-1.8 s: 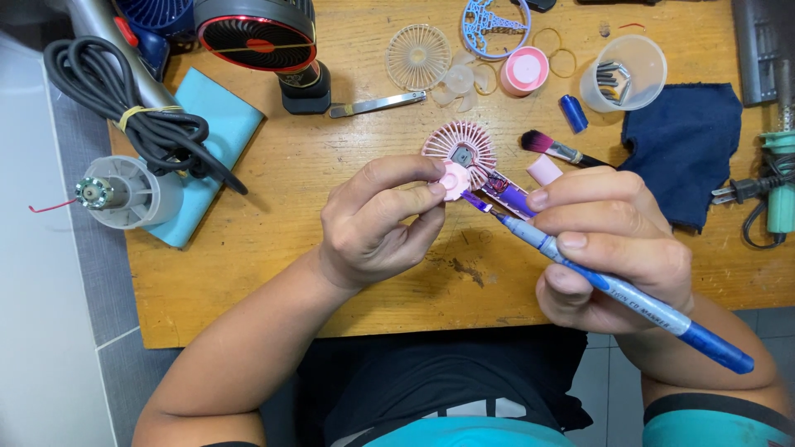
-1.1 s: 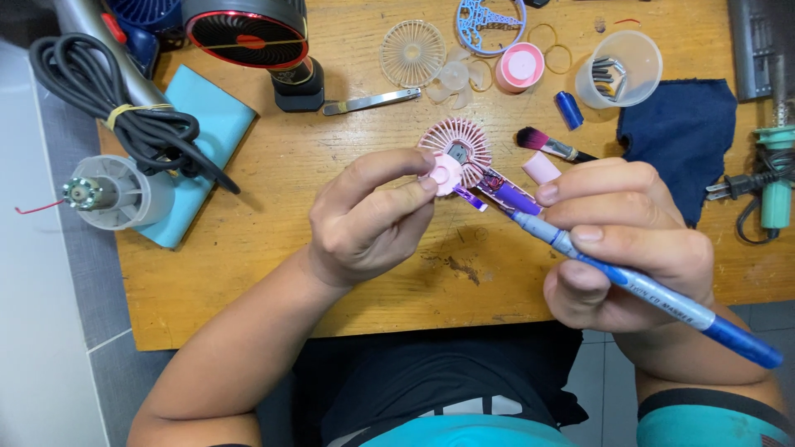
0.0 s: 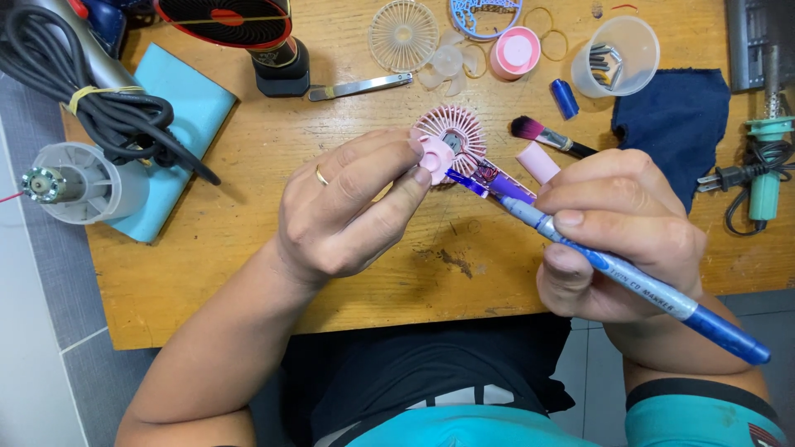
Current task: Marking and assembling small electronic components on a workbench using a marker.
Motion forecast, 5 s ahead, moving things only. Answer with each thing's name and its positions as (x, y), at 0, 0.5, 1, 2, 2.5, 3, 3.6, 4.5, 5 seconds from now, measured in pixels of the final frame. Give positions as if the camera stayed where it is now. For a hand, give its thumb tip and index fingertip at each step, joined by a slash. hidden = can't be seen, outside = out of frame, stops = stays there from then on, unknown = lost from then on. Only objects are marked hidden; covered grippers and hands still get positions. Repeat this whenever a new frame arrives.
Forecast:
blue and silver marker pen: (629, 276) (627, 279) (621, 283) (677, 207) (567, 170) (558, 183) (574, 273) (547, 276) (546, 275)
small pink plastic cap with blue-inked tab: (436, 160) (437, 160) (438, 161) (452, 184) (472, 205) (459, 200) (409, 164) stops
left hand: (418, 178)/(421, 173) (418, 175)/(421, 173) (421, 174)/(425, 172) (435, 186)/(445, 191) (456, 210)/(471, 213) (461, 199)/(456, 195) (405, 169)/(390, 173) stops
right hand: (550, 250)/(560, 224) (549, 254)/(560, 229) (546, 259)/(555, 233) (625, 182)/(631, 155) (488, 200)/(508, 163) (477, 206)/(504, 168) (510, 259)/(518, 235) (491, 256)/(497, 232) (488, 255)/(495, 229)

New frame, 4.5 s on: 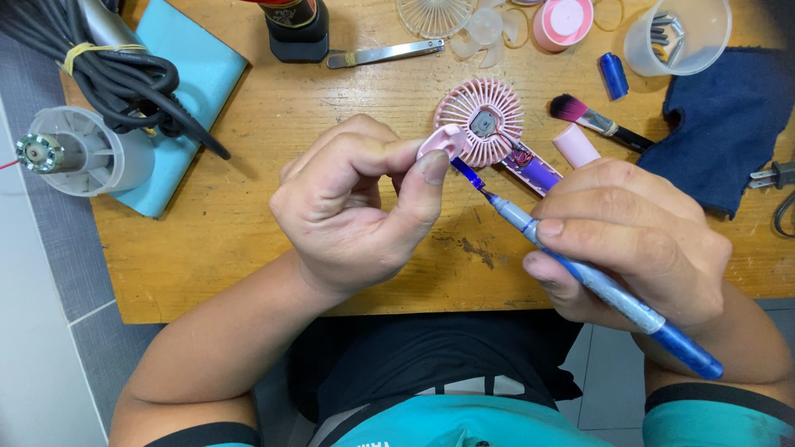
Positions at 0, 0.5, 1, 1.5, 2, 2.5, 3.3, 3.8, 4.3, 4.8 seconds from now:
blue and silver marker pen: (601, 283) (600, 282) (602, 281) (627, 238) (605, 216) (595, 218) (600, 223) (598, 227) stops
small pink plastic cap with blue-inked tab: (446, 144) (443, 141) (440, 136) (436, 119) (438, 131) (440, 135) (443, 136) stops
left hand: (441, 150)/(422, 158) (439, 148)/(421, 156) (431, 142)/(416, 153) (439, 126)/(414, 156) (442, 135)/(409, 168) (444, 141)/(412, 170) (448, 143)/(414, 169) (453, 142)/(422, 168) stops
right hand: (534, 256)/(543, 229) (531, 255)/(541, 225) (531, 251)/(545, 222) (538, 211)/(550, 184) (517, 214)/(519, 180) (503, 219)/(508, 188) (508, 218)/(511, 188) (505, 220)/(508, 191) stops

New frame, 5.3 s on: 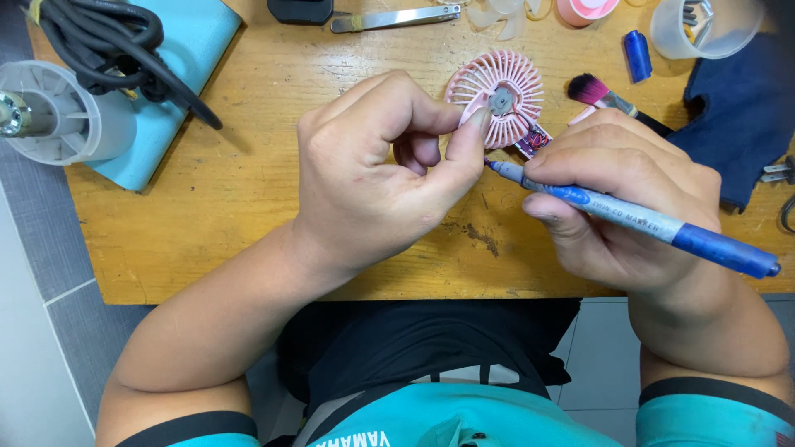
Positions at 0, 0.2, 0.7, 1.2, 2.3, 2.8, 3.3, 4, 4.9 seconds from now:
blue and silver marker pen: (631, 216) (630, 216) (628, 217) (637, 219) (735, 279) (740, 271) (720, 286) (711, 298) (714, 291)
small pink plastic cap with blue-inked tab: (475, 109) (476, 110) (478, 112) (481, 110) (501, 157) (520, 185) stops
left hand: (483, 114)/(441, 145) (485, 117)/(445, 144) (487, 117)/(450, 149) (487, 118)/(453, 144) (486, 132)/(505, 135) (510, 162)/(524, 161) stops
right hand: (531, 205)/(535, 170) (528, 204)/(532, 169) (524, 204)/(528, 170) (532, 203)/(537, 165) (673, 277)/(662, 240) (673, 274)/(654, 240) (614, 279)/(634, 252) (637, 296)/(618, 266) (608, 266)/(632, 263)

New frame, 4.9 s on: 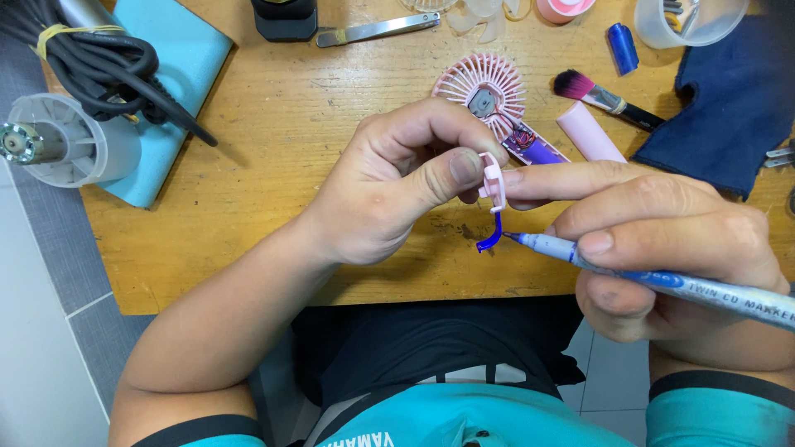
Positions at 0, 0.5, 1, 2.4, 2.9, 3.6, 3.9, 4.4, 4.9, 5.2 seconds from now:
blue and silver marker pen: (677, 284) (679, 290) (771, 269) (630, 148) (642, 188) (713, 282) (672, 302) (638, 310) stops
small pink plastic cap with blue-inked tab: (494, 186) (491, 184) (502, 167) (504, 158) (514, 182) (483, 171) stops
left hand: (480, 163)/(494, 164) (477, 161)/(487, 161) (477, 162)/(478, 161) (485, 161)/(484, 160) (486, 187)/(526, 167) (455, 169)/(514, 171) (450, 174)/(507, 164) (458, 176)/(506, 168) stops
right hand: (578, 264)/(597, 260) (612, 290)/(593, 261) (684, 257)/(685, 199) (532, 155)/(575, 108) (538, 173)/(589, 144) (633, 270)/(616, 217) (572, 277)/(581, 239) (541, 277)/(553, 243) stops

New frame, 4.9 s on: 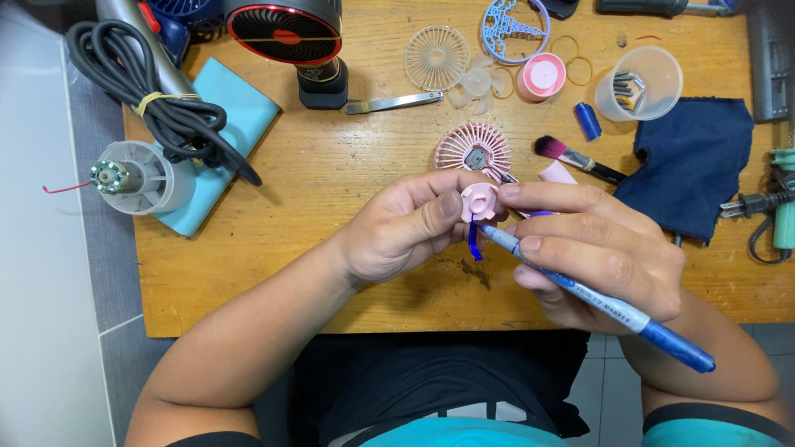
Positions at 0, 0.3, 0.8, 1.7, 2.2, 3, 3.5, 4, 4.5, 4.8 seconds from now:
blue and silver marker pen: (595, 298) (596, 300) (576, 301) (590, 298) (594, 297) (597, 298) (592, 297) (585, 296) (586, 225) (557, 229)
small pink plastic cap with blue-inked tab: (478, 205) (479, 205) (480, 200) (480, 200) (481, 200) (478, 201) (479, 200) (478, 199) (483, 217) (484, 225)
left hand: (459, 201)/(496, 198) (459, 201)/(497, 201) (458, 199)/(496, 198) (459, 199)/(497, 194) (459, 198)/(498, 198) (456, 198)/(497, 193) (458, 198)/(497, 195) (457, 200)/(495, 195) (466, 210)/(506, 219) (464, 212)/(503, 223)
right hand: (519, 279)/(528, 251) (518, 277)/(527, 250) (511, 270)/(520, 247) (516, 275)/(522, 249) (518, 272)/(524, 248) (517, 272)/(527, 248) (519, 268)/(523, 245) (517, 267)/(520, 245) (511, 253)/(541, 206) (492, 247)/(515, 213)

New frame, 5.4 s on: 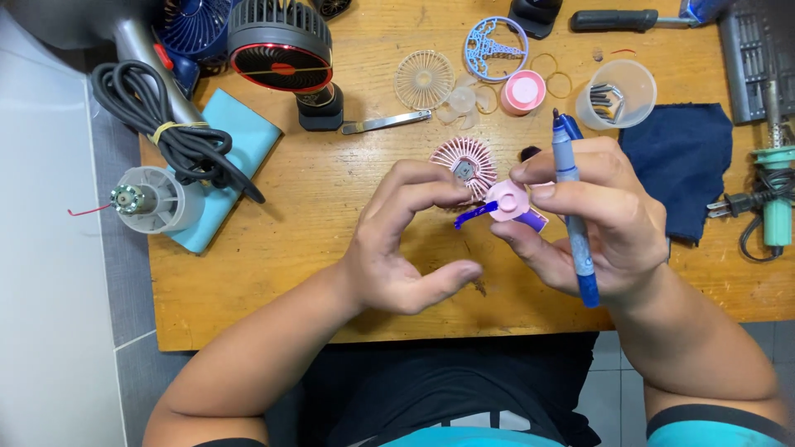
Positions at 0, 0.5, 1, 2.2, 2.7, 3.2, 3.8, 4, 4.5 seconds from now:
blue and silver marker pen: (574, 209) (562, 216) (560, 220) (544, 228) (614, 263) (612, 286) (577, 297) stops
small pink plastic cap with blue-inked tab: (504, 202) (498, 210) (496, 213) (476, 216) (467, 211) (471, 218) stops
left hand: (477, 267)/(461, 193) (466, 229)/(461, 197) (465, 226)/(462, 206) (467, 243)/(475, 191) (459, 235)/(479, 188) (466, 243)/(477, 196) (465, 243)/(480, 197) stops
right hand: (496, 227)/(547, 194) (490, 233)/(528, 206) (487, 235)/(527, 212) (481, 244)/(523, 217) (567, 261)/(567, 213) (548, 277)/(553, 247) (513, 281)/(524, 255) stops

